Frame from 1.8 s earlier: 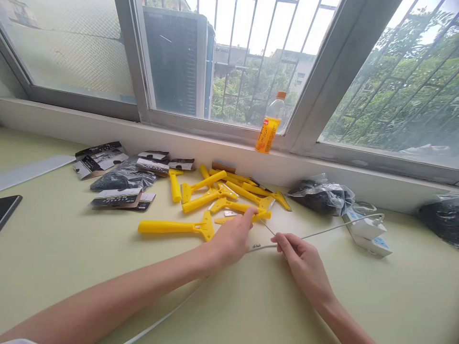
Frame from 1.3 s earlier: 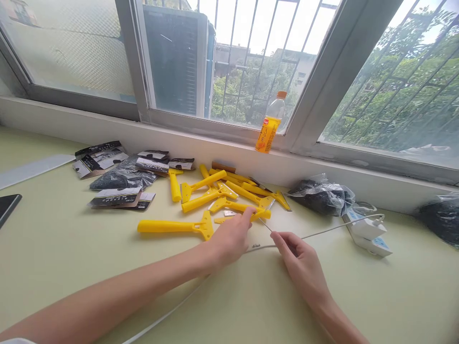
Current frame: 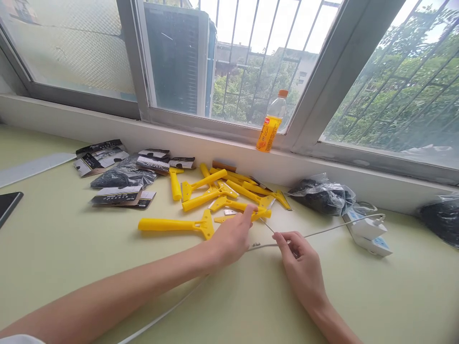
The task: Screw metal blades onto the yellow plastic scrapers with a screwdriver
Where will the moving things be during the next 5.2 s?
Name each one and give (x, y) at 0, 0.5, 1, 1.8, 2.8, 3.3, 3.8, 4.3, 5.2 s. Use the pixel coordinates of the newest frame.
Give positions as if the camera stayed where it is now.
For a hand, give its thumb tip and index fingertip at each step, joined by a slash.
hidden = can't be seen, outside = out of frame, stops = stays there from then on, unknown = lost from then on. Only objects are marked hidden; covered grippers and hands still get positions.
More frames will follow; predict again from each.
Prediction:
thin metal screwdriver: (273, 230) (276, 234) (276, 234) (276, 236) (278, 235) (283, 243) (288, 255) (277, 264) (276, 290)
yellow plastic scraper: (244, 217) (244, 219) (244, 221) (241, 223) (219, 228) (219, 235) (212, 257) (200, 266) (188, 282)
yellow plastic scraper: (176, 225) (176, 225) (176, 225) (176, 225) (167, 221) stops
left hand: (242, 235)/(256, 212) (243, 235)/(258, 214) (243, 234)/(255, 214) (247, 224)/(254, 212) (241, 222)/(241, 211) (251, 225)/(253, 201) (246, 222)/(250, 202) (240, 219)/(241, 203) (234, 240)/(236, 233)
right hand: (275, 234)/(275, 242) (278, 236)/(279, 247) (276, 235)/(275, 243) (276, 234)/(276, 250) (276, 236)/(276, 245) (281, 238)/(275, 231) (286, 240)/(280, 238) (273, 235)/(277, 242) (280, 254)/(282, 246)

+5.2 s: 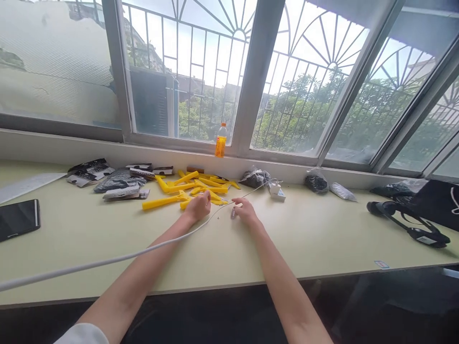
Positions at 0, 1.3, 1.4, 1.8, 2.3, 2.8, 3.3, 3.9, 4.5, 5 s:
small yellow scraper clamp plate: (218, 203) (222, 203) (222, 203) (216, 204) (217, 205) (218, 204) (213, 200) (211, 198) (209, 198) (218, 207)
long white cable: (190, 233) (207, 239) (208, 242) (211, 247) (211, 252) (192, 245) (195, 254) stops
left hand: (208, 201)/(209, 199) (213, 209)/(221, 203) (214, 209)/(221, 205) (215, 208)/(216, 209) (213, 208)/(216, 203) (213, 208)/(216, 201) (211, 204)/(212, 203) (210, 202)/(214, 201) (207, 196)/(206, 194) (211, 208)/(215, 204)
right hand: (232, 204)/(235, 202) (233, 203)/(236, 200) (236, 203)/(240, 198) (248, 204)/(253, 200) (248, 204)/(257, 202) (228, 208)/(232, 211) (224, 214)/(226, 213) (231, 209)/(235, 208) (236, 202)/(238, 202) (229, 207)/(232, 210)

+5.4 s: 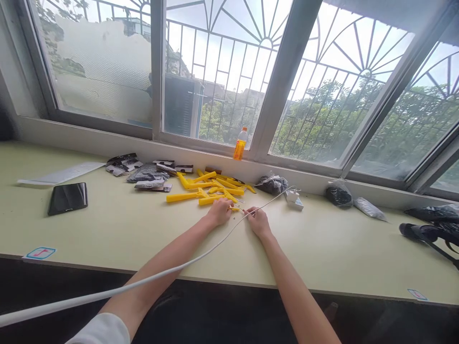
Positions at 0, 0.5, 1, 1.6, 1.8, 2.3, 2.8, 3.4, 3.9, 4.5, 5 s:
small yellow scraper clamp plate: (235, 209) (230, 203) (233, 205) (231, 199) (233, 203) (234, 201) (233, 201) (232, 200) (233, 200) (240, 206) (241, 207)
left hand: (230, 210)/(234, 209) (229, 203)/(231, 202) (229, 206)/(232, 205) (225, 206)/(229, 201) (228, 208)/(231, 203) (228, 206)/(230, 203) (228, 207)/(230, 202) (226, 203)/(230, 200) (228, 205)/(231, 200) (242, 206)/(239, 204) (244, 207)/(237, 205)
right hand: (244, 210)/(247, 214) (248, 206)/(249, 209) (246, 209)/(248, 211) (241, 213)/(242, 210) (237, 214)/(235, 210) (236, 213)/(235, 212) (235, 214)/(236, 213) (236, 214)/(237, 214) (238, 210)/(241, 213) (239, 204)/(240, 208) (240, 205)/(239, 209)

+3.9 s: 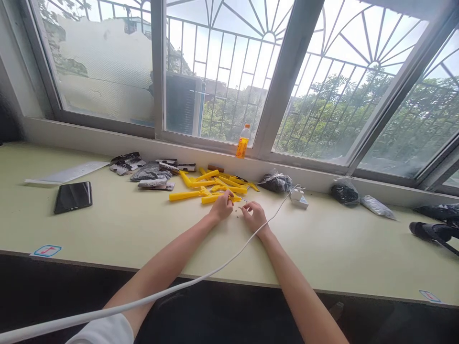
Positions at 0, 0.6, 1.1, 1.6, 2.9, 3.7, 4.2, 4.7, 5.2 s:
black smartphone: (74, 197) (74, 197) (74, 197) (74, 197) (74, 197) (74, 197) (87, 187) (96, 185) (105, 183)
small yellow scraper clamp plate: (236, 199) (243, 204) (244, 205) (245, 205) (243, 204) (239, 209) stops
left hand: (231, 203)/(234, 199) (246, 205)/(242, 203) (247, 206)/(240, 203) (248, 206)/(240, 204) (246, 204)/(241, 203) (167, 161)/(160, 163) (104, 195)/(68, 183) unknown

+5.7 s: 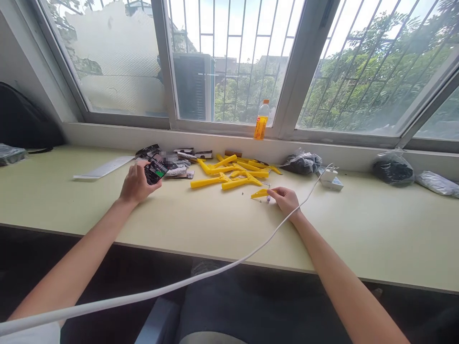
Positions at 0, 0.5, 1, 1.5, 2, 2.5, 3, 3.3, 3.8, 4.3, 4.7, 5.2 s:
black smartphone: (153, 172) (161, 170) stops
left hand: (161, 180)/(148, 163) (166, 181)/(154, 164) (166, 181)/(157, 165) stops

